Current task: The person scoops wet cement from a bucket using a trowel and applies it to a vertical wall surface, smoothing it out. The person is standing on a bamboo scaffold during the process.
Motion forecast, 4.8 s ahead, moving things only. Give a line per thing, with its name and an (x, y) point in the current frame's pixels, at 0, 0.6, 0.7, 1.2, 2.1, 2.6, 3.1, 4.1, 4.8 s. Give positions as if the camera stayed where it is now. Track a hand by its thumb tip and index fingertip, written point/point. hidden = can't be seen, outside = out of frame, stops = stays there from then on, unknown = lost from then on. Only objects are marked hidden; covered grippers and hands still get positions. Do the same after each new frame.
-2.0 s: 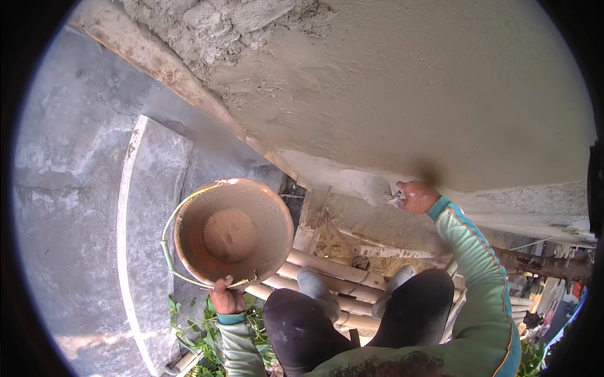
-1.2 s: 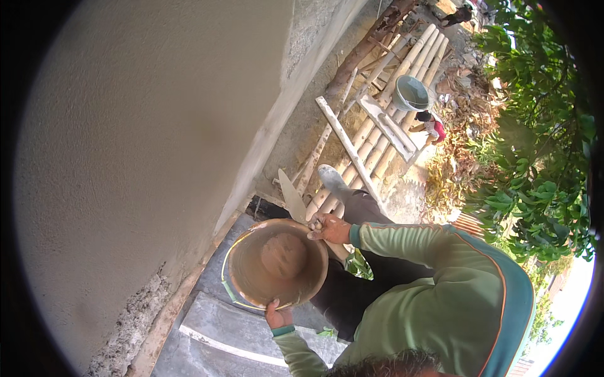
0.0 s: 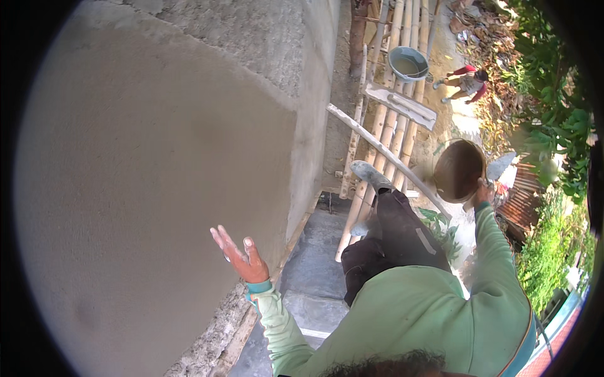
empty brown plastic bucket: (460, 171) (441, 178) (440, 178) (452, 199) (438, 99) stops
steel trowel with wooden handle: (498, 169) (486, 172) (485, 176) (492, 202) (430, 263) (445, 232) (463, 229) (492, 124) (482, 140)
left hand: (250, 238)/(224, 227) (123, 47)/(110, 9) unknown
right hand: (478, 180)/(486, 184) (472, 186)/(474, 187) (469, 188)/(471, 188) (472, 207)/(477, 209) (421, 280)/(424, 276) (433, 254)/(433, 253) (449, 244)/(448, 246) (483, 143)/(486, 145) (478, 161)/(482, 161)

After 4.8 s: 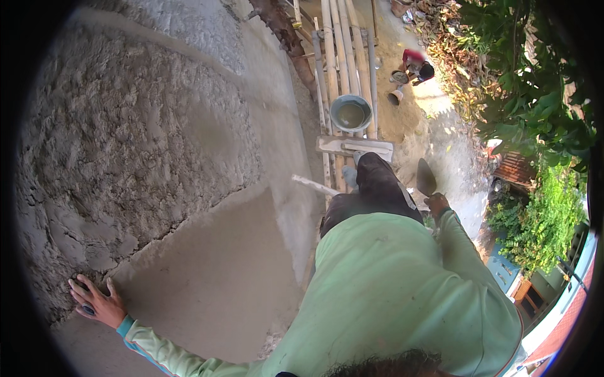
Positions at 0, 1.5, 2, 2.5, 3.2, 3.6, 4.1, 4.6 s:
steel trowel with wooden handle: (427, 180) (424, 160) (435, 139) (409, 62) (374, 57) (375, 48) (389, 44) (386, 23)
reddish bucket of wet cement: (399, 77) (399, 77) (399, 77) (399, 77) (399, 77) (399, 77) (411, 84) (431, 139)
right hand: (425, 204)/(429, 200) (417, 173)/(415, 176) (429, 149)/(423, 150) (402, 67)/(397, 67) (384, 107)/(387, 110) (394, 104)/(390, 106) (421, 95)/(419, 94) (428, 178)/(424, 164)

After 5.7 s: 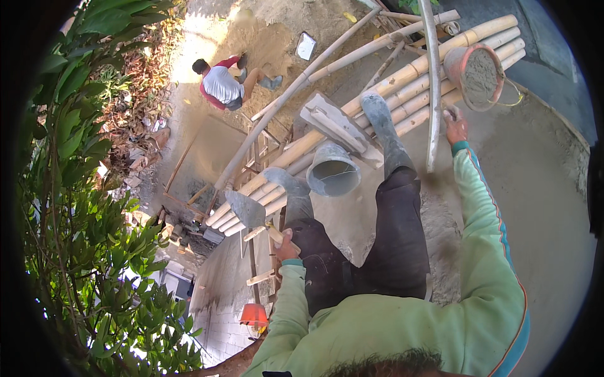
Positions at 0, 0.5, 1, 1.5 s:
steel trowel with wooden handle: (250, 213) (247, 216) (247, 216) (236, 204)
left hand: (287, 232)/(285, 229) (286, 234)/(283, 231) (285, 234)/(281, 232) (273, 224)/(271, 222)
right hand: (447, 115)/(450, 110) (346, 145)/(352, 136) (326, 151)/(338, 142) (330, 203)/(331, 189)

